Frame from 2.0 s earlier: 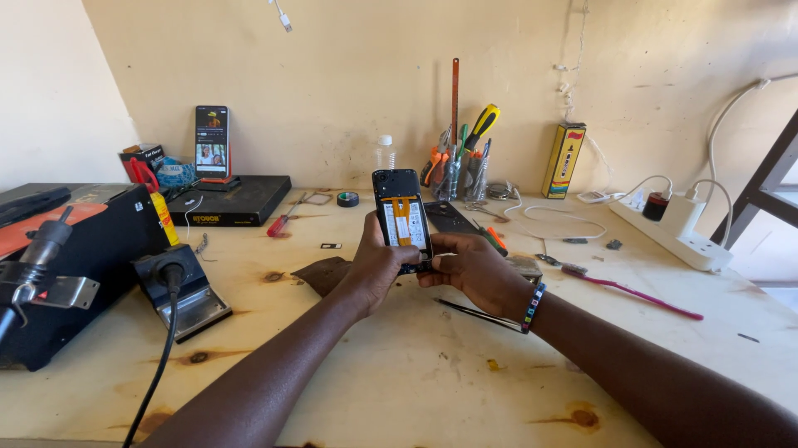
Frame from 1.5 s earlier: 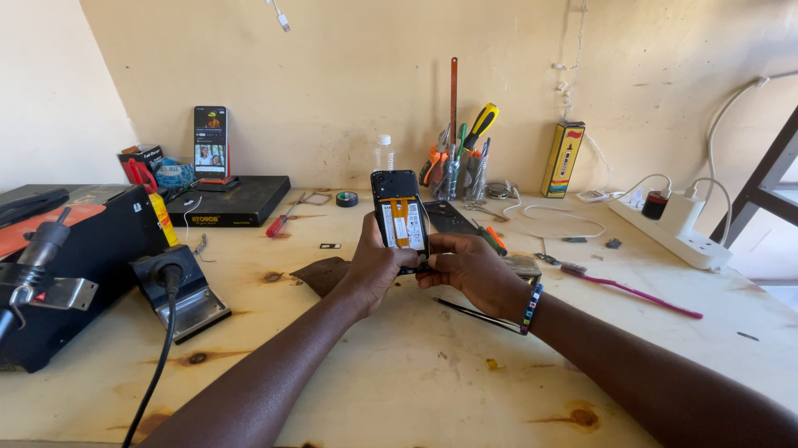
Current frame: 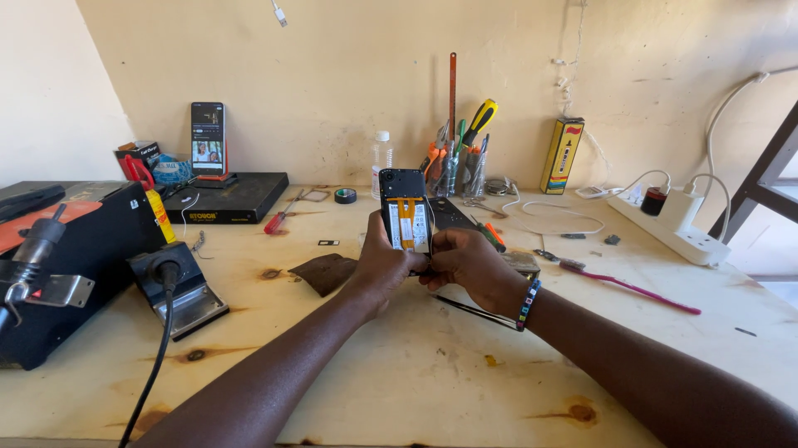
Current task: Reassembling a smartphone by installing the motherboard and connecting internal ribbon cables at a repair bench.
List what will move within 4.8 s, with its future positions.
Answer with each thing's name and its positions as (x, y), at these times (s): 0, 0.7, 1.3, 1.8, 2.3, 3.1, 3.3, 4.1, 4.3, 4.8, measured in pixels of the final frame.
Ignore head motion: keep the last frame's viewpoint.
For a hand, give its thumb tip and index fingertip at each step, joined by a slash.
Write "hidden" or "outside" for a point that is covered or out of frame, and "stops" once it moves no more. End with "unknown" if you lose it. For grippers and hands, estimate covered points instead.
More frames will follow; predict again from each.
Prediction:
opened smartphone with exposed battery: (407, 221) (404, 222) (407, 224) (403, 223) (404, 222) (413, 225) (423, 229) (419, 225) (413, 222) (402, 215)
left hand: (425, 265)/(405, 217) (423, 265)/(402, 220) (427, 268)/(405, 222) (421, 265)/(401, 220) (419, 263)/(401, 219) (428, 268)/(413, 216) (436, 277)/(424, 222) (431, 272)/(420, 217) (429, 267)/(415, 212) (419, 257)/(400, 207)
right hand: (427, 266)/(419, 251) (428, 267)/(416, 252) (419, 266)/(420, 255) (433, 262)/(414, 249) (431, 259)/(416, 250) (445, 209)/(428, 232) (448, 202)/(431, 223) (438, 222)/(427, 225) (429, 227)/(416, 220) (422, 234)/(410, 224)

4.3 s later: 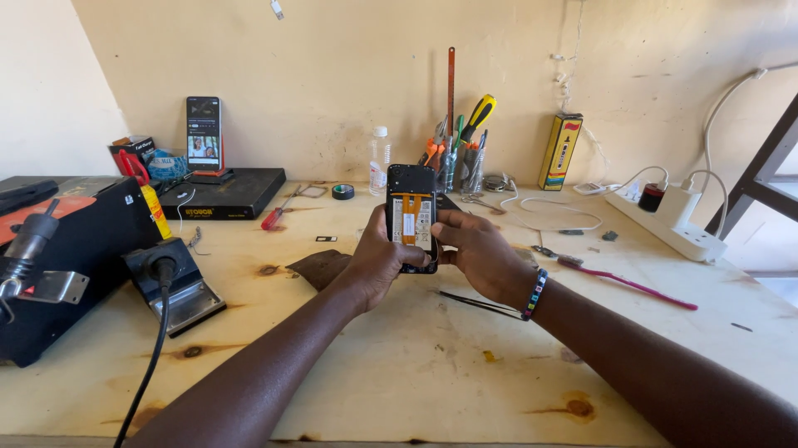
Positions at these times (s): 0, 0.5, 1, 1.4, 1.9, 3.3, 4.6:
opened smartphone with exposed battery: (411, 219) (401, 212) (397, 209) (393, 206) (395, 205) (408, 210) (408, 213)
left hand: (427, 264)/(414, 209) (417, 254)/(398, 204) (414, 253)/(396, 204) (413, 250)/(393, 202) (419, 248)/(395, 202) (420, 254)/(408, 201) (422, 258)/(409, 205)
right hand: (427, 224)/(415, 217) (420, 231)/(408, 221) (424, 232)/(410, 230) (422, 240)/(408, 225) (425, 249)/(408, 224) (431, 257)/(408, 235) (432, 262)/(410, 245)

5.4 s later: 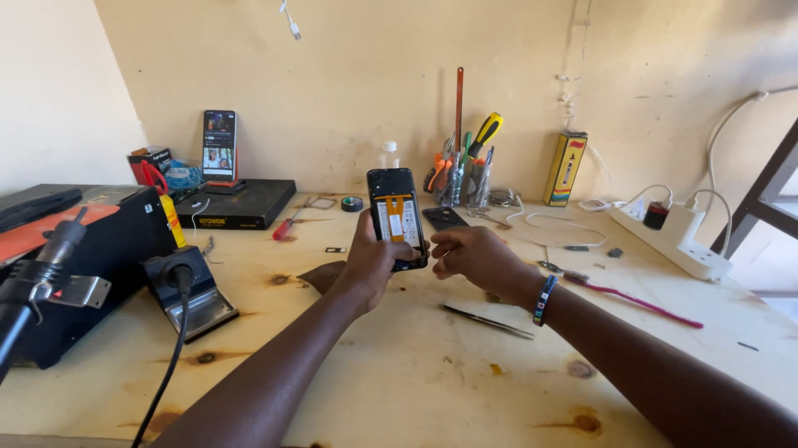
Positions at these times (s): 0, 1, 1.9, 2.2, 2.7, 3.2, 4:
opened smartphone with exposed battery: (397, 219) (382, 214) (373, 214) (359, 211) (357, 226) (360, 224) (365, 206)
left hand: (417, 257)/(397, 212) (399, 246)/(382, 204) (389, 215)/(371, 199) (356, 186)/(355, 194) (338, 193)/(351, 213) (335, 190)/(353, 211) (371, 190)/(358, 193)
right hand: (443, 263)/(429, 243) (457, 234)/(461, 238) (478, 219)/(475, 222) (519, 211)/(509, 210) (448, 212)/(449, 210) (436, 217)/(445, 216) (433, 210)/(440, 203)

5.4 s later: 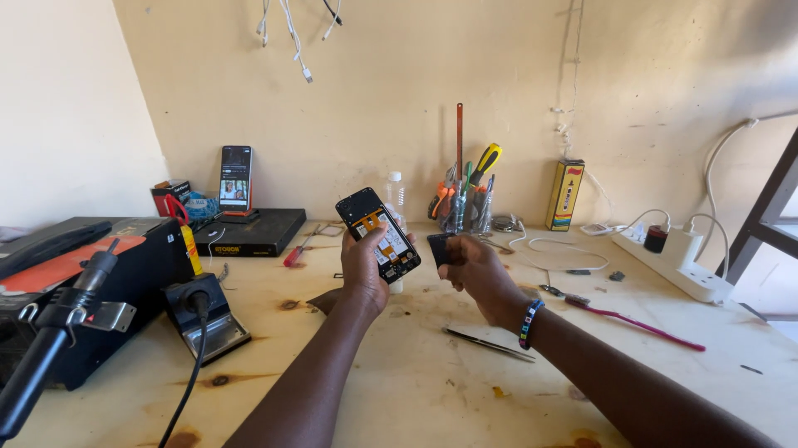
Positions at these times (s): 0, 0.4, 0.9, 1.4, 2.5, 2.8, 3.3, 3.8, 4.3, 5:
opened smartphone with exposed battery: (378, 235) (383, 236) (391, 240) (396, 241) (407, 238) (407, 233) (419, 232) (419, 236) (421, 238) (419, 242)
small black plastic bottom cover plate: (440, 250) (438, 264) (428, 264) (414, 274) (422, 271) (419, 269) (431, 267) (429, 269) (429, 271) (426, 275)
left hand: (388, 223)/(371, 215) (398, 229)/(380, 215) (405, 230)/(392, 221) (406, 229)/(395, 226) (416, 273)/(409, 225) (414, 273)/(413, 222) (426, 274)/(419, 231) (421, 276)/(419, 238) stops
right hand: (438, 271)/(438, 249) (436, 274)/(435, 243) (428, 268)/(432, 246) (418, 273)/(422, 256) (438, 255)/(440, 252) (437, 262)/(434, 260) (451, 259)/(450, 256) (448, 262)/(447, 260) (447, 264)/(443, 260) (443, 269)/(441, 266)

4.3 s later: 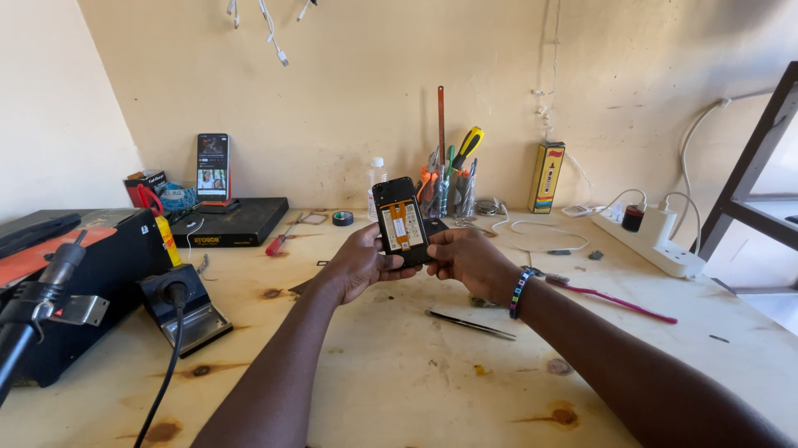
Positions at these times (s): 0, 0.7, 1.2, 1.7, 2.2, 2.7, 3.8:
opened smartphone with exposed battery: (401, 223) (400, 228) (400, 224) (402, 219) (404, 223) (403, 225) (383, 229)
small black plastic bottom cover plate: (410, 256) (407, 260) (409, 255) (410, 252) (413, 253) (412, 258) (396, 263)
left hand: (399, 262)/(403, 226) (399, 264)/(404, 227) (405, 264)/(403, 233) (399, 263)/(404, 237) (401, 257)/(407, 238) (387, 245)/(398, 244) (401, 218)/(411, 223)
right hand: (428, 249)/(424, 245) (424, 254)/(423, 251) (418, 259)/(419, 248) (421, 253)/(421, 242) (426, 253)/(422, 242) (424, 258)/(421, 247) (413, 264)/(404, 257)

